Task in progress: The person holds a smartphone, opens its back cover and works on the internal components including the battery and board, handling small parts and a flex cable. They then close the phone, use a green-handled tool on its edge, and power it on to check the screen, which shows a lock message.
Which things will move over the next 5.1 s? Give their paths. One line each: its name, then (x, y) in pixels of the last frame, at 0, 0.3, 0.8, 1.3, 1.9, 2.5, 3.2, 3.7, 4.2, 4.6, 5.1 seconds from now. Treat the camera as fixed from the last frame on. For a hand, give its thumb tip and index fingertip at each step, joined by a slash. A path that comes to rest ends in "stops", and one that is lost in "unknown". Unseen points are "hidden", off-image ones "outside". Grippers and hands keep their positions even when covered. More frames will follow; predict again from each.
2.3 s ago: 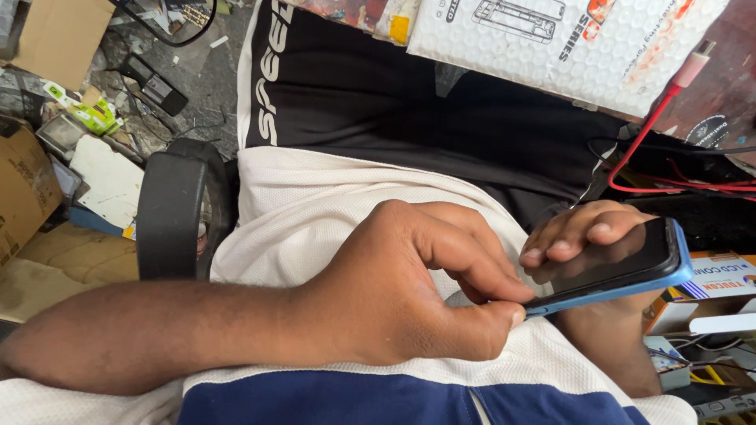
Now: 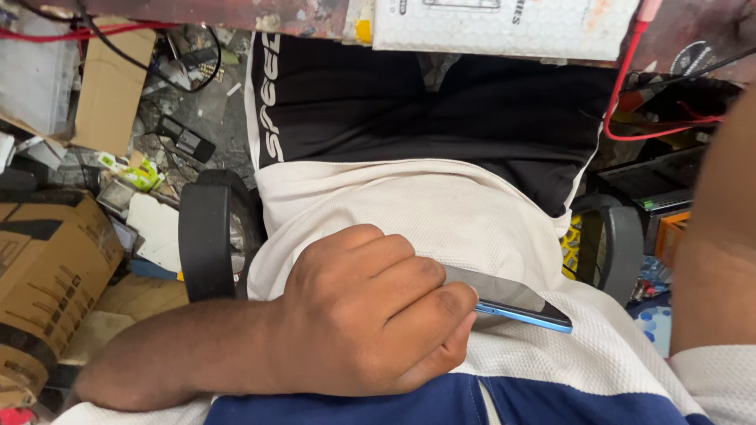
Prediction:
blue smartphone: (467, 292) (471, 280) (484, 267) (481, 266) (483, 268) (486, 263) (485, 261) (488, 262) (491, 270) stops
green-handled pry knife: hidden hidden (668, 331) (649, 338) (640, 343) (649, 338) (642, 340) (649, 335) (649, 317) (648, 312) (646, 306)
left hand: (464, 311)/(463, 296) (461, 305)/(461, 287) (475, 289)/(477, 271) (478, 281)/(473, 265) (478, 272)/(473, 263) (482, 273)/(472, 269) (473, 283)/(478, 259) (478, 284)/(478, 261) (483, 293)/(490, 271) (484, 306)/(493, 277) (488, 310)/(497, 278)
right hand: (676, 18)/outside (693, 149)/(744, 121) (640, 339)/(705, 316) (603, 339)/(654, 318) (586, 341)/(627, 345) (603, 347)/(646, 330) (599, 342)/(660, 331) (603, 345)/(664, 327) (612, 332)/(658, 305) (610, 330)/(659, 301) (611, 327)/(654, 298)

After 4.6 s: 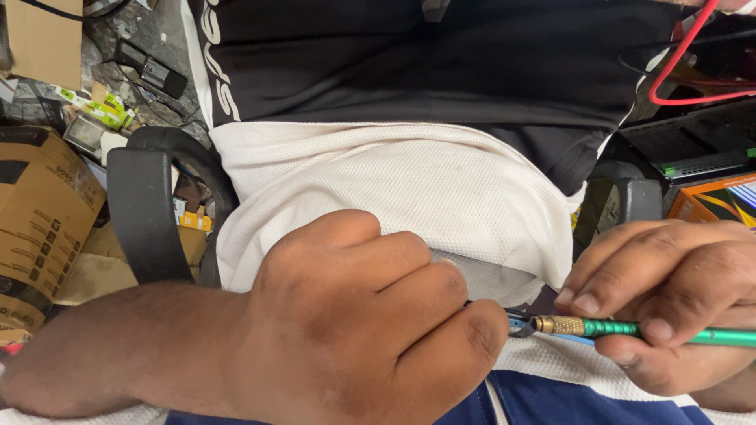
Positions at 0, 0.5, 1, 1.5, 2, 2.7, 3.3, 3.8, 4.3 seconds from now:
blue smartphone: (475, 283) (473, 285) (471, 287) (468, 277) (440, 255) (443, 253) (450, 257) (425, 243) (457, 259)
green-handled pry knife: (650, 332) (649, 324) (644, 323) (655, 319) (652, 285) (595, 312) (590, 302) (636, 304) (582, 358)
left hand: (460, 341)/(474, 312) (465, 346)/(478, 313) (458, 345)/(467, 312) (451, 341)/(465, 306) (415, 307)/(435, 281) (411, 262)/(418, 271) (440, 282)/(464, 258) (419, 267)/(407, 254) (419, 251)/(414, 253)
right hand: (603, 344)/(665, 322) (605, 340)/(660, 317) (602, 336)/(651, 316) (610, 332)/(663, 308) (645, 302)/(644, 273) (518, 303)/(571, 305) (516, 292)/(564, 291) (551, 311)/(602, 302) (548, 349)/(570, 347)

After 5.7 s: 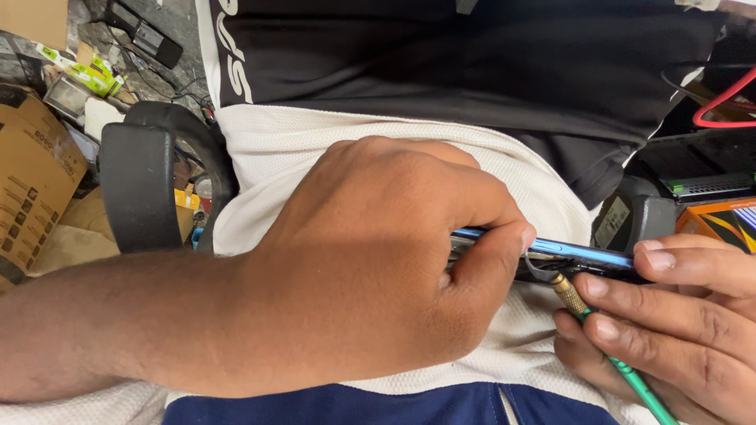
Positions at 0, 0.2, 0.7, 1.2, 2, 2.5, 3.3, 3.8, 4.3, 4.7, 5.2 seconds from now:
blue smartphone: (502, 248) (501, 250) (498, 254) (496, 256) (490, 263) (484, 265) (468, 266) (475, 276) (486, 262) (514, 292) (515, 298)
green-handled pry knife: (614, 354) (610, 361) (595, 367) (588, 362) (576, 361) (575, 362) (581, 382) (666, 373) (669, 344) (679, 364) (681, 317)
left hand: (514, 245)/(499, 258) (517, 248)/(507, 256) (517, 250)/(502, 263) (511, 255)/(503, 267) (499, 257)/(497, 262) (498, 259)/(498, 259) (498, 264)/(467, 267) (501, 282)/(491, 282) (520, 262)/(502, 251) (485, 327)/(510, 292) (486, 345)/(498, 319)
right hand: (554, 319)/(591, 319) (550, 324)/(589, 328) (547, 336)/(580, 329) (536, 335)/(573, 337) (530, 343)/(560, 335) (526, 352)/(552, 333) (543, 366)/(571, 377) (604, 355)/(660, 356) (636, 334)/(680, 325) (610, 352)/(684, 343) (615, 358)/(642, 322)

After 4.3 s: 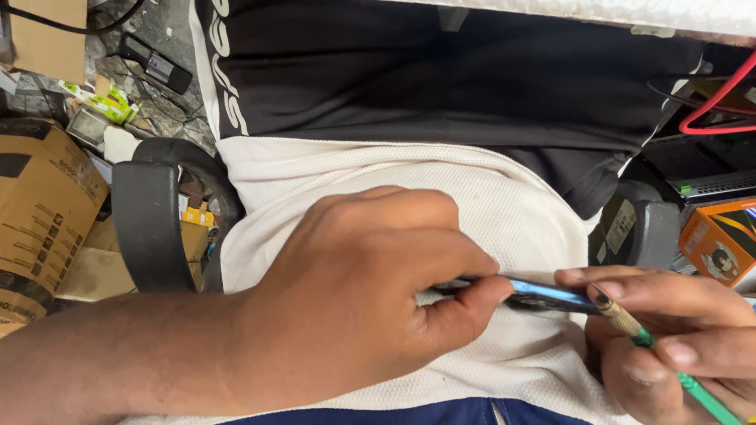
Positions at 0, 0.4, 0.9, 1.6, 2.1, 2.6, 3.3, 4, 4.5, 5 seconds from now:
blue smartphone: (478, 287) (506, 318) (506, 326) (507, 315) (498, 315) (487, 311) (481, 307) (449, 329) (478, 312) (514, 168)
green-handled pry knife: (671, 366) (680, 389) (677, 341) (675, 330) (654, 326) (637, 334) (640, 339) (648, 323) (653, 302) (596, 289)
left hand: (503, 295)/(486, 283) (471, 361)/(493, 326) (473, 377)/(483, 352) (474, 410)/(490, 323) (455, 361)/(476, 313) (477, 362)/(483, 316) (481, 327)/(438, 347) (446, 347)/(436, 338) (445, 355)/(441, 325) (401, 219)/(419, 193)
right hand: (638, 355)/(681, 346) (610, 375)/(683, 367) (611, 384)/(638, 346) (579, 355)/(634, 320) (552, 358)/(602, 322) (527, 366)/(582, 335) (542, 363)/(590, 345) (580, 366)/(607, 331) (622, 389)/(627, 278) (540, 277)/(538, 209)

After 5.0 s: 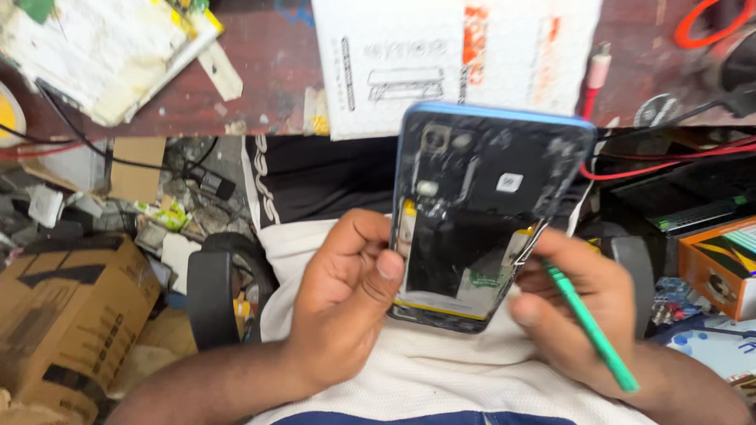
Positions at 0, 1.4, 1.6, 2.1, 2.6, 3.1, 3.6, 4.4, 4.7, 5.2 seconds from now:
blue smartphone: (478, 216) (454, 320) (452, 325) (456, 332) (482, 278) (373, 203) (368, 189) (354, 192) (350, 193) (365, 204)
green-handled pry knife: (576, 309) (589, 379) (586, 388) (589, 388) (592, 387) (596, 385) (560, 285) (582, 332) (541, 350) (541, 354)
left hand: (392, 262)/(407, 243) (428, 350)/(403, 319) (432, 344)/(401, 330) (416, 327)/(382, 332) (350, 285)/(360, 189) (202, 152)/(423, 113) (252, 159)/(373, 108) (221, 164)/(371, 125) (216, 168)/(372, 134) (232, 172)/(400, 143)
right hand: (527, 305)/(515, 248) (513, 382)/(497, 355) (532, 390)/(504, 367) (536, 387)/(541, 380) (563, 327)/(532, 328) (506, 360)/(567, 343) (467, 271)/(520, 285) (493, 295)/(540, 321) (457, 304)/(498, 331) (458, 352)/(506, 331)

